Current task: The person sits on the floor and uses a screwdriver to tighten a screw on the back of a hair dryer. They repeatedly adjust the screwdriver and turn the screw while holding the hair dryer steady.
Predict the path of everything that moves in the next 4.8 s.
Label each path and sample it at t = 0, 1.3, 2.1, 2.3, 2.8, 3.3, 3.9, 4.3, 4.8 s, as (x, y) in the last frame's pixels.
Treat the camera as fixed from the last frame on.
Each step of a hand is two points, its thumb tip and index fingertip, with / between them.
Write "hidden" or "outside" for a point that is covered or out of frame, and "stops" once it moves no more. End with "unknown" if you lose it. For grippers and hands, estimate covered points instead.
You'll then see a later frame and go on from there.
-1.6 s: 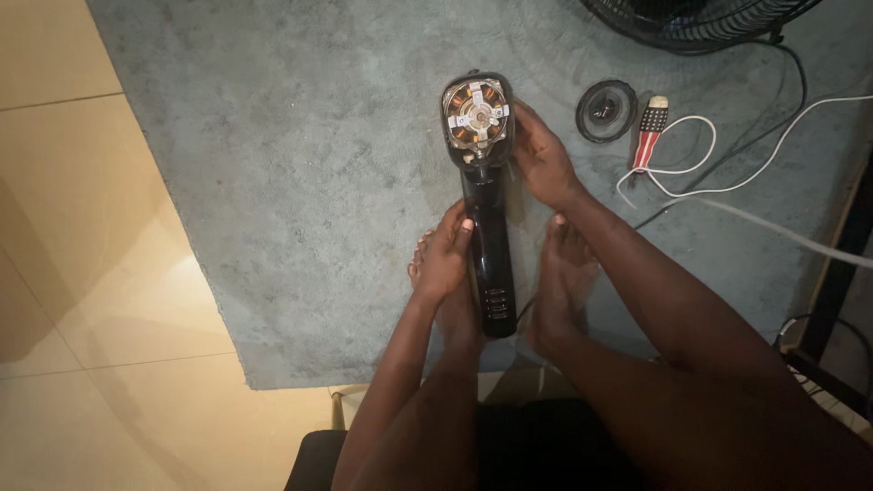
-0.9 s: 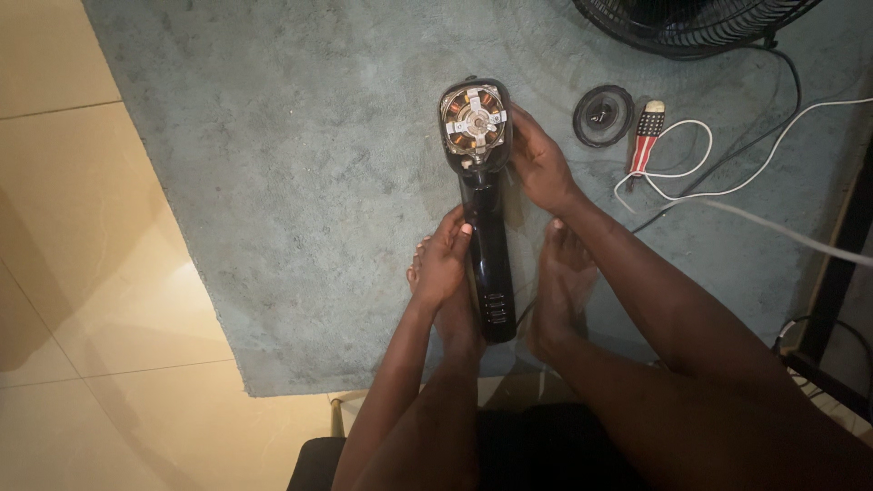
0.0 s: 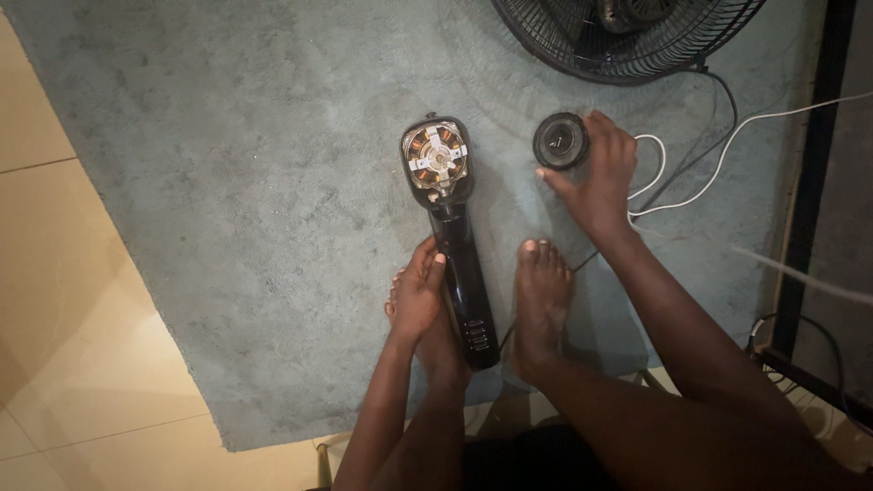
black vented motor cover: (632, 11) (632, 11) (632, 11) (632, 11) outside (578, 64) (467, 166) (445, 166) (442, 161)
left hand: (441, 258)/(440, 235) (441, 257)/(440, 234) (441, 257)/(439, 234) (442, 260)/(441, 237) (442, 259)/(437, 236) (406, 227)/(392, 199) (428, 215)/(430, 207) (402, 194)/(409, 185) (422, 119)/(415, 112)
right hand: (541, 177)/(588, 116) (534, 177)/(581, 116) (555, 155)/(566, 131) (578, 137)/(588, 122) (631, 25)/outside (570, 112)/(620, 24) (470, 210)/(489, 119) (467, 212)/(467, 131) (442, 209)/(476, 141)

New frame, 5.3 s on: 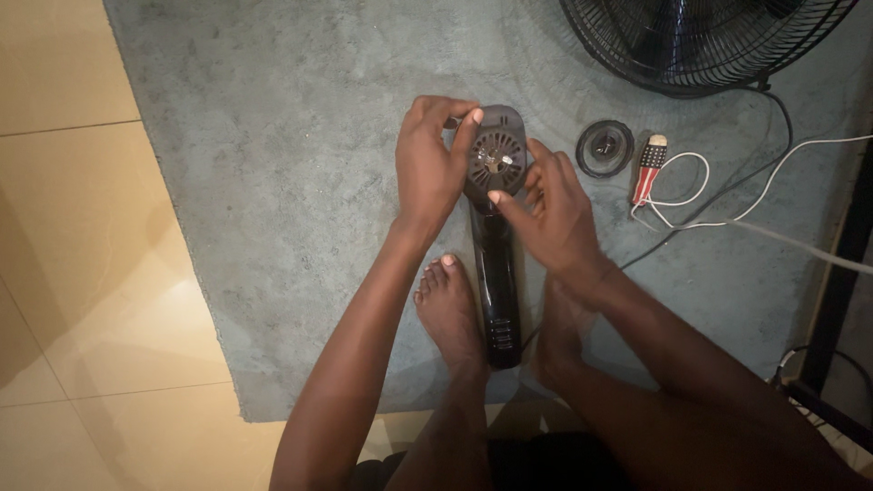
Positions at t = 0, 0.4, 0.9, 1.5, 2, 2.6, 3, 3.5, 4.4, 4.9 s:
black fan motor body with stem: (492, 239) (492, 239) (492, 239) (492, 239) (492, 239) (505, 251) (503, 264) (511, 265) (513, 231) (500, 229)
left hand: (478, 115)/(473, 108) (457, 175)/(450, 169) (493, 207)/(495, 217) (484, 187)/(451, 145) (484, 190)/(451, 114) (489, 187)/(468, 124) (486, 188)/(464, 123) (491, 195)/(464, 129) (481, 183)/(445, 131) (476, 178)/(446, 134)
right hand: (495, 199)/(528, 140) (549, 159)/(562, 108) (515, 114)/(503, 87) (506, 186)/(516, 118) (504, 189)/(503, 109) (510, 182)/(497, 113) (506, 173)/(496, 114) (494, 190)/(497, 121) (508, 183)/(526, 106) (510, 177)/(527, 126)

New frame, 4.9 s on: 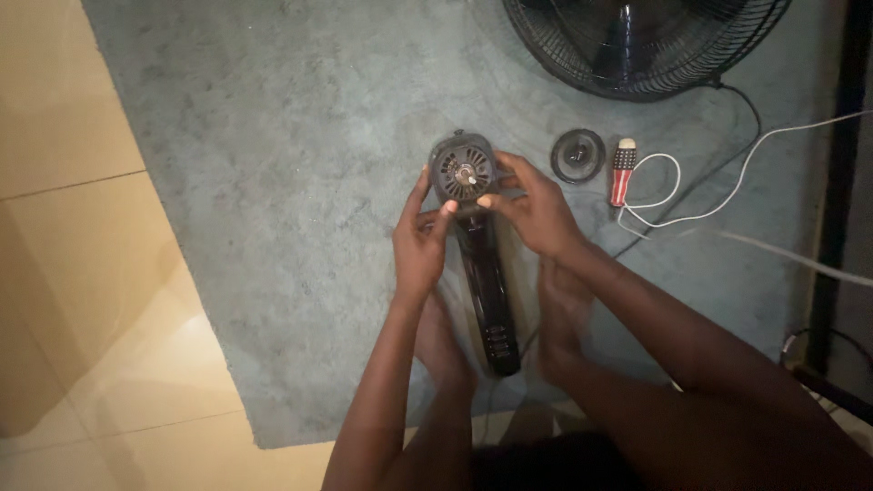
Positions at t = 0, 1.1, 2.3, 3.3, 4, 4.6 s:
small silver screw: hidden hidden (497, 162) (480, 168) stops
left hand: (453, 206)/(424, 169) (439, 254)/(426, 226) (484, 198)/(453, 136) (485, 205)/(457, 140) stops
right hand: (486, 202)/(496, 155) (579, 163)/(588, 157) (505, 167)/(510, 155) (488, 174)/(488, 163) (481, 174)/(482, 164) (480, 174)/(481, 166)

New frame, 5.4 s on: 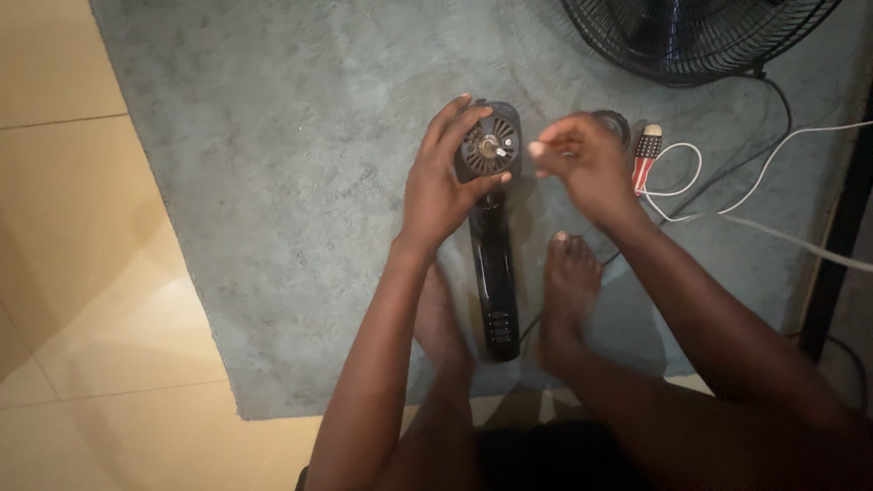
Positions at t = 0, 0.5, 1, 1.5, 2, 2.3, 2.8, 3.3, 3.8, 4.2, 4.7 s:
stars-and-stripes screwdriver: (644, 161) (639, 161) (643, 121) (550, 130) (532, 138) (531, 139) (526, 142) (513, 152) (502, 149) (515, 148) (505, 155)
right hand: (534, 151)/(545, 138) (634, 158)/(658, 132) (650, 135)/(667, 99) (566, 145)/(579, 96) (545, 151)/(553, 101) (543, 153)/(553, 103) (541, 156)/(550, 107) (517, 172)/(535, 129) (506, 169)/(541, 144) (508, 171)/(552, 140) (512, 173)/(528, 123)

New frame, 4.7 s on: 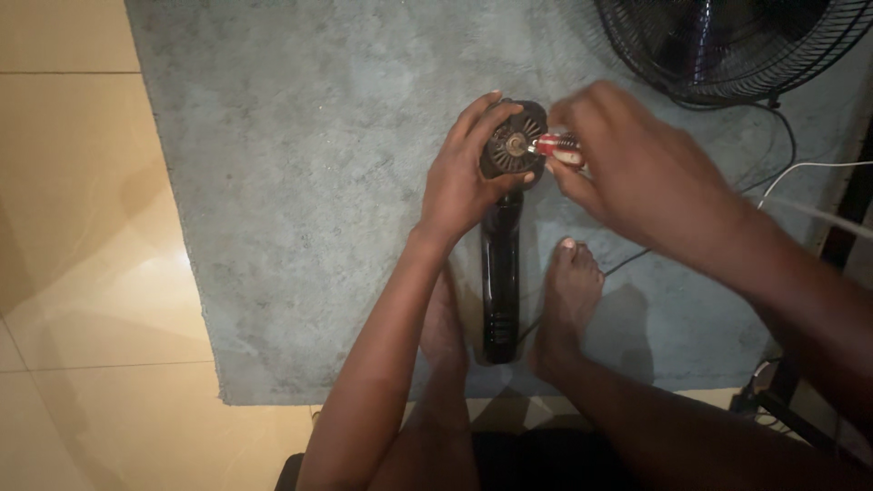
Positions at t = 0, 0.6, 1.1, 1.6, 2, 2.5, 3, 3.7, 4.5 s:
stars-and-stripes screwdriver: (559, 146) (562, 145) (560, 143) (563, 148) (561, 146) (578, 133) (569, 141) stops
right hand: (549, 169)/(571, 120) (544, 171)/(577, 116) (543, 166)/(577, 127) (552, 170)/(582, 134) (552, 173)/(573, 120) (555, 152)/(590, 108) (557, 160)/(582, 109) (552, 162)/(598, 128) (557, 169)/(591, 125)

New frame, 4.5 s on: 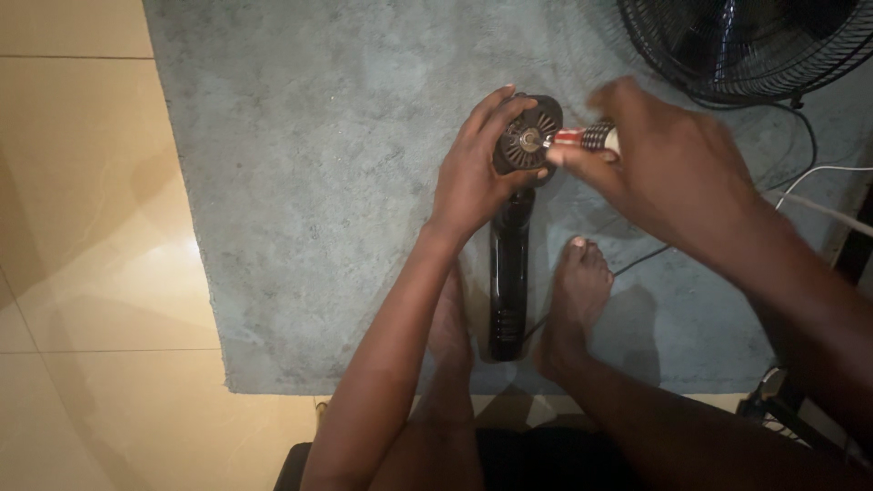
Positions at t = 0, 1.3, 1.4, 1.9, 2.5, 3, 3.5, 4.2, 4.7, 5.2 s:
right hand: (571, 165)/(607, 121) (564, 162)/(581, 114) (569, 169)/(582, 114) (570, 150)/(611, 112) (564, 157)/(600, 117) (558, 161)/(597, 131) (563, 163)/(584, 110) (564, 166)/(586, 126) (573, 155)/(610, 113) (565, 172)/(574, 129)

